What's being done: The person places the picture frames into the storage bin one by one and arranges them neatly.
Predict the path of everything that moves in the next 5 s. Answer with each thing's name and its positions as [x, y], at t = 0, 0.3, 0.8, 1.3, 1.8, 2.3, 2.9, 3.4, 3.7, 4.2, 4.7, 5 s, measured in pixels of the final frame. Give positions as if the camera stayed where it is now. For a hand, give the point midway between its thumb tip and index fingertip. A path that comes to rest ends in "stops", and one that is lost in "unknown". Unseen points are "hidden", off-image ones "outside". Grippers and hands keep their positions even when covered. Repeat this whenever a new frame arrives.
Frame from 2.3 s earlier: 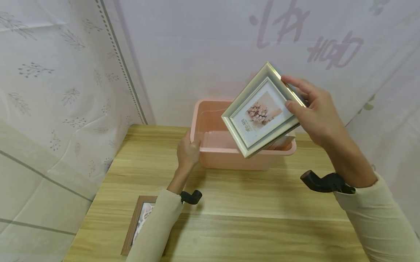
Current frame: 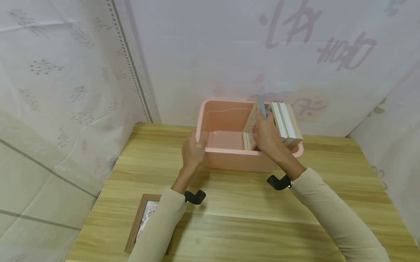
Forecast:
brown wooden picture frame: [148, 222] [148, 222] [148, 222] [148, 222] [148, 222] [148, 222] [154, 225] [159, 214] [165, 190] [171, 158] [179, 135] [189, 121]
left hand: [199, 134] [198, 134] [199, 135] [198, 134] [189, 134] [165, 179] [165, 200] [169, 194] [173, 172] [178, 143] [185, 119] [196, 107]
right hand: [253, 118] [252, 121] [259, 122] [276, 126] [282, 131] stops

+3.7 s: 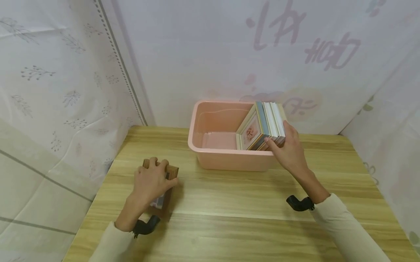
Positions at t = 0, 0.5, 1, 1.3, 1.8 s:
brown wooden picture frame: [157, 190] [162, 158] [168, 135] [177, 121] hidden
left hand: [166, 173] [170, 143] [176, 120] [186, 107] unknown

